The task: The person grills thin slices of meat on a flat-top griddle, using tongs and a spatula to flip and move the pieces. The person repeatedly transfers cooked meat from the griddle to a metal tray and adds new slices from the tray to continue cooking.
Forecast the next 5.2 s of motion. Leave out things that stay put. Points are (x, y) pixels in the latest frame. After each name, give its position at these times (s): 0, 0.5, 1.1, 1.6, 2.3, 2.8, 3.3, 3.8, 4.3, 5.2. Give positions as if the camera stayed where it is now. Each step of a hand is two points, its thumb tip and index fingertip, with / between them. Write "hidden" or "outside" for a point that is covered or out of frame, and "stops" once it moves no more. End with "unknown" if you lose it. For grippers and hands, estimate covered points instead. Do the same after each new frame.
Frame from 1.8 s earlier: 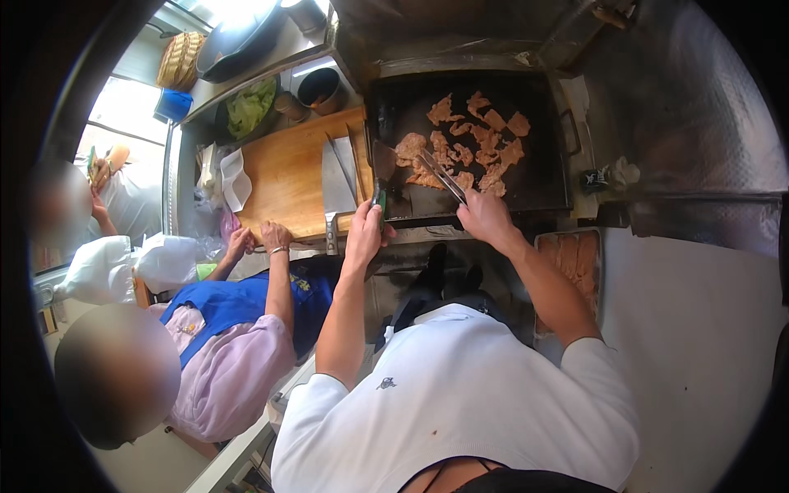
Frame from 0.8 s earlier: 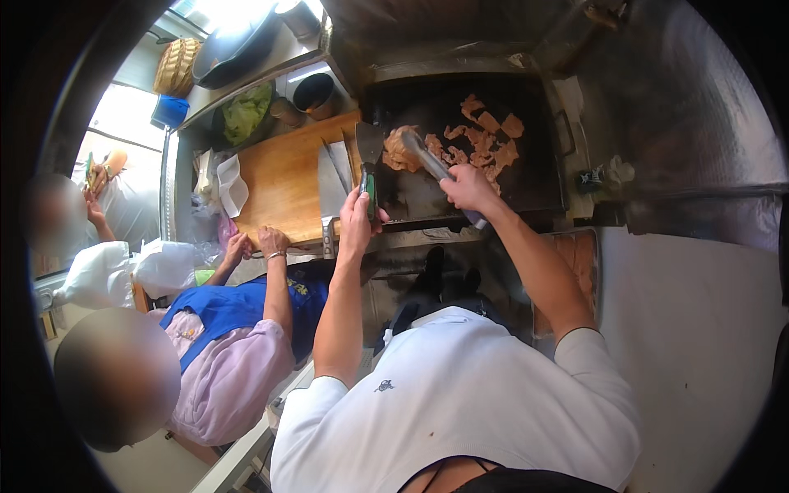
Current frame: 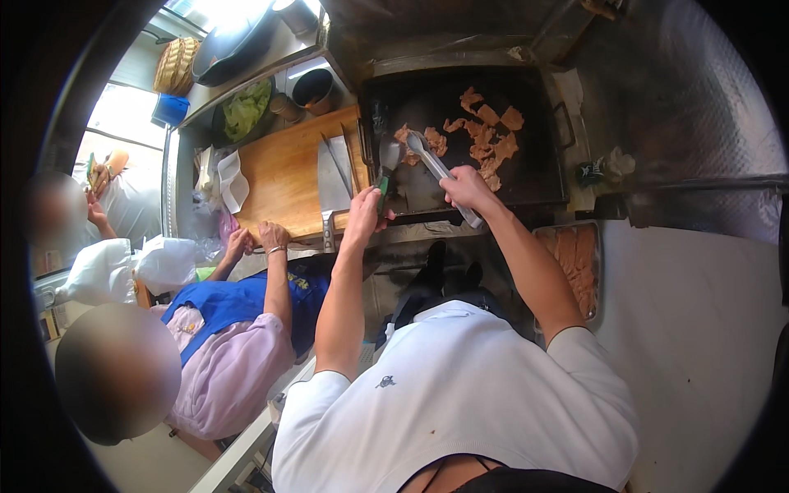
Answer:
metal tongs: (441, 175) (458, 203) (459, 182) (462, 177) (491, 189) (479, 194) (462, 190) (467, 193) (482, 147) (474, 203)
green-handled spatula: (386, 170) (367, 158) (374, 162) (375, 167) (372, 179) (407, 186) (359, 153) (383, 190) (427, 109) (383, 188)
bunch of grilled meat pieces: (412, 144) (405, 147) (405, 147) (405, 148) (398, 152) (372, 145) (369, 130) (248, 193) stops
bunch of grilled meat pieces: (489, 136) (489, 136) (489, 136) (489, 136) (482, 150) (456, 142) (453, 138) (446, 144) (449, 142) (432, 147)
left hand: (376, 189)/(386, 192) (359, 191)/(370, 187) (370, 190)/(379, 187) (370, 186)/(380, 186) (360, 204)/(371, 203) (398, 217)/(394, 206) (356, 184)/(352, 161) (371, 214)/(375, 207) (415, 143)/(412, 120) (377, 214)/(379, 206)
right hand: (444, 182)/(446, 190) (470, 220)/(476, 227) (467, 198)/(469, 206) (466, 187)/(469, 192) (494, 217)/(503, 219) (485, 212)/(495, 214) (468, 214)/(478, 213) (470, 212)/(481, 211) (487, 169)/(498, 171) (478, 218)/(484, 221)

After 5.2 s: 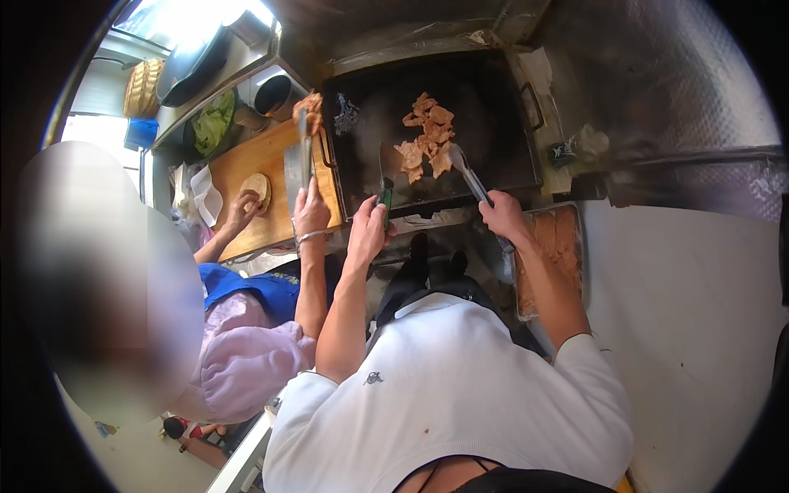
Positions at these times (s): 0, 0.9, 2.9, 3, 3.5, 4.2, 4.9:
metal tongs: (476, 187) (451, 169) (402, 183) (399, 180) (569, 241) (587, 322) (585, 313)
green-handled spatula: (386, 180) (365, 174) (345, 179) (332, 174) (501, 161) (531, 161) (531, 161)
oil bottle: (577, 148) (577, 148) (577, 148) (577, 148) (577, 148) (518, 87) (391, 144)
bunch of grilled meat pieces: (428, 137) (416, 140) (369, 152) (359, 152) (363, 153) hidden hidden
left hand: (381, 205)/(384, 198) (365, 202)/(367, 189) (343, 197)/(347, 188) (330, 200)/(332, 188) (507, 209)/(496, 177) (491, 108)/(475, 72) (377, 163)/(360, 143)
right hand: (481, 202)/(488, 205) (458, 183)/(459, 193) (410, 203)/(420, 200) (412, 199)/(424, 197) (557, 277)/(553, 272) (581, 337)/(572, 326) (583, 325)/(569, 326)

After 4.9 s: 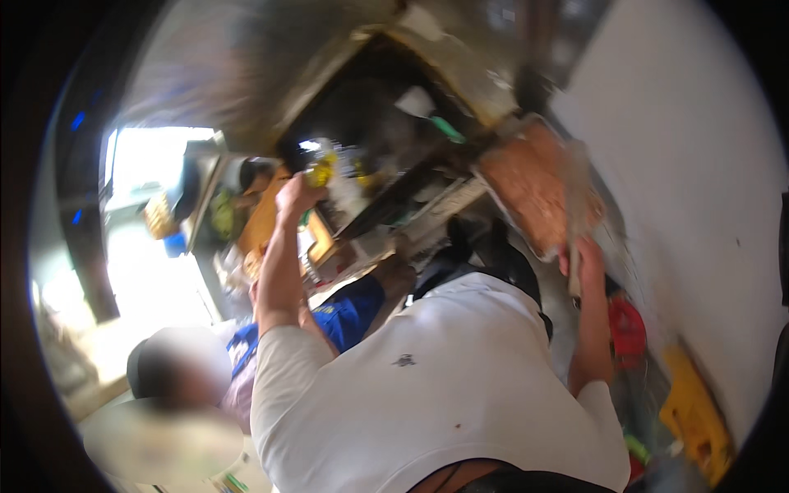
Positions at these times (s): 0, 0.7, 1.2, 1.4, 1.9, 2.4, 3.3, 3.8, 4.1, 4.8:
metal tongs: (576, 222) (538, 193) (532, 178) (533, 178) (533, 176) (556, 197) (555, 220) (574, 254) (563, 232) (374, 154)
green-handled spatula: (429, 113) (429, 113) (429, 113) (422, 110) (387, 128) (443, 145) (499, 177) (517, 192) (502, 188) (330, 167)
oil bottle: (319, 173) (467, 62) (479, 71) stops
thin marinated meat slice: hidden hidden hidden hidden hidden hidden (534, 183) (557, 202) (523, 194) (347, 135)
left hand: (322, 192)/(305, 184) (484, 80)/(453, 60) (459, 154)/(460, 129) (447, 139)/(444, 118) (357, 145)/(363, 146) (425, 180)/(429, 169) (490, 201)/(490, 198) (502, 212)/(505, 211) (483, 208)/(492, 205) (334, 183)/(339, 181)
right hand: (579, 236)/(567, 245) (525, 210)/(536, 211) (531, 201)/(539, 206) (539, 204)/(547, 206) (539, 202)/(547, 200) (557, 220)/(565, 222) (550, 237)/(548, 245) (569, 274)/(567, 283) (565, 258)/(566, 266) (397, 157)/(401, 154)

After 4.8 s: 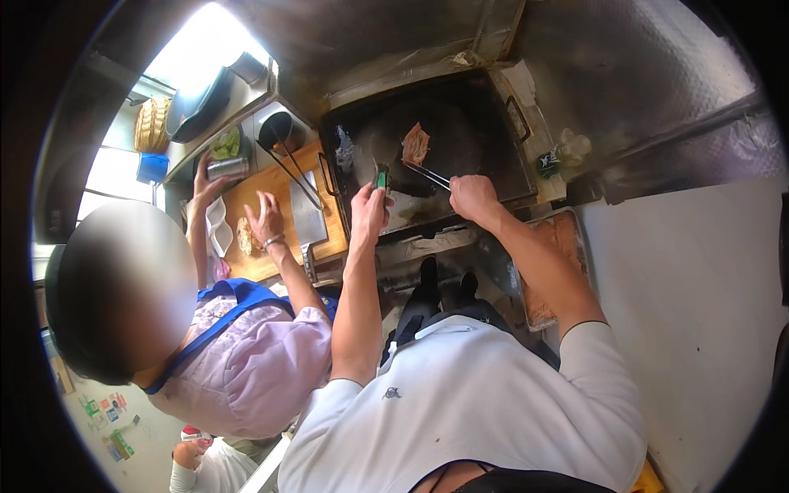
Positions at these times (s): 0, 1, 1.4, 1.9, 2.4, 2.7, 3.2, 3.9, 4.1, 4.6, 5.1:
metal tongs: (433, 177) (448, 173) (438, 192) (441, 150) (432, 136) (436, 141) (438, 142) (437, 161) (439, 161) (440, 129) (447, 172)
green-handled spatula: (382, 166) (384, 169) (385, 171) (390, 160) (396, 164) (391, 158) (384, 156) (388, 179) (388, 181) (388, 189) (391, 180)
thin marinated meat slice: (415, 144) (414, 147) (412, 154) (414, 152) (415, 151) (413, 150) (414, 150) (413, 159) (413, 161) (417, 150) (419, 147)
left hand: (382, 187)/(385, 187) (380, 190)/(382, 187) (379, 187)/(381, 188) (383, 178)/(390, 180) (384, 181)/(389, 185) (384, 177)/(391, 174) (380, 175)/(384, 171) (374, 195)/(379, 200) (374, 198)/(379, 202) (376, 210)/(381, 214) (383, 200)/(386, 200)
right hand: (456, 194)/(460, 192) (472, 193)/(477, 190) (467, 203)/(469, 201) (458, 170)/(461, 170) (448, 156)/(452, 156) (454, 163)/(459, 163) (458, 160)/(461, 160) (456, 184)/(462, 183) (457, 183)/(463, 184) (454, 151)/(460, 152) (462, 188)/(468, 189)

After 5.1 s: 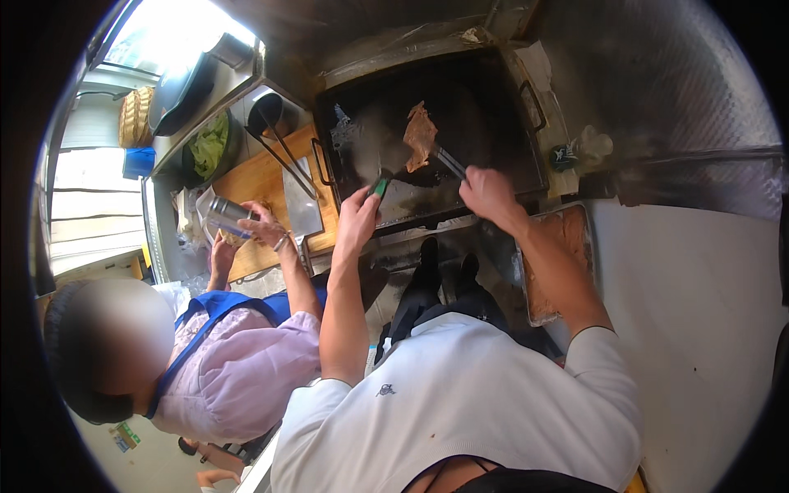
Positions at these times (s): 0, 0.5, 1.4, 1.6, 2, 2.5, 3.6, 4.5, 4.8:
metal tongs: (450, 164) (439, 188) (464, 181) (504, 226) (545, 324) (553, 272) (560, 254) (594, 295) (564, 223)
green-handled spatula: (387, 171) (373, 196) (375, 187) (429, 199) (517, 279) (524, 280) (545, 240) (553, 260) (464, 180)
thin marinated meat slice: hidden hidden hidden hidden hidden hidden (560, 230) (588, 250) (521, 169)
left hand: (376, 195)/(381, 194) (359, 222)/(364, 219) (367, 211)/(371, 203) (411, 229)/(417, 220) (499, 290)/(493, 284) (507, 293)/(501, 285) (531, 259)/(525, 244) (536, 274)/(532, 274) (456, 215)/(455, 206)
right hand: (466, 183)/(472, 184) (458, 210)/(464, 209) (476, 215)/(486, 217) (507, 261)/(514, 264) (537, 348)/(542, 352) (544, 297)/(550, 298) (552, 277)/(553, 286) (584, 324)/(582, 329) (567, 257)/(574, 258)

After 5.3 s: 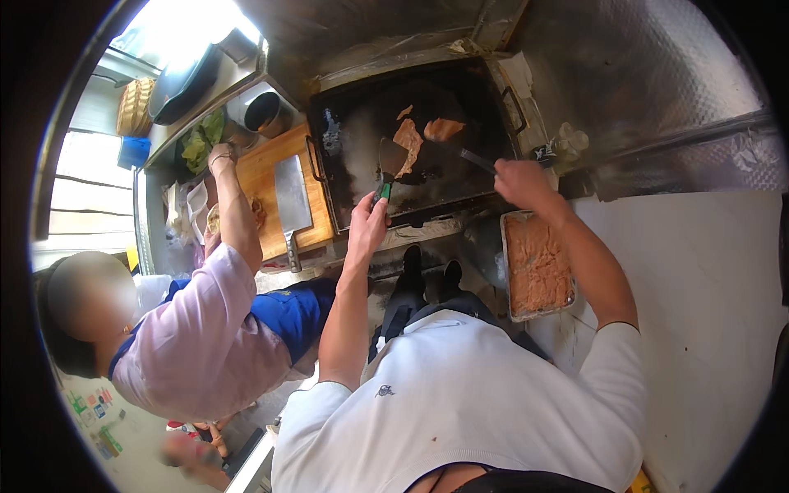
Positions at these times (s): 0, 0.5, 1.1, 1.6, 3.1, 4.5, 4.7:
metal tongs: (477, 160) (477, 195) (468, 148) (448, 149) (475, 140) (463, 149) (453, 187)
green-handled spatula: (388, 173) (407, 165) (409, 151) (372, 156) (391, 145) (395, 172) (399, 187)
thin marinated meat slice: (444, 129) (438, 153) (440, 145) (438, 142) (441, 142) (432, 140) (433, 141)
left hand: (384, 200)/(387, 196) (399, 190)/(393, 186) (406, 174)/(396, 168) (375, 176)/(363, 169) (389, 166)/(382, 165) (389, 198)/(389, 196) (384, 209)/(389, 209)
right hand: (499, 177)/(505, 175) (478, 205)/(476, 213) (478, 173)/(484, 175) (459, 172)/(464, 173) (479, 165)/(487, 168) (470, 172)/(478, 174) (467, 212)/(475, 212)

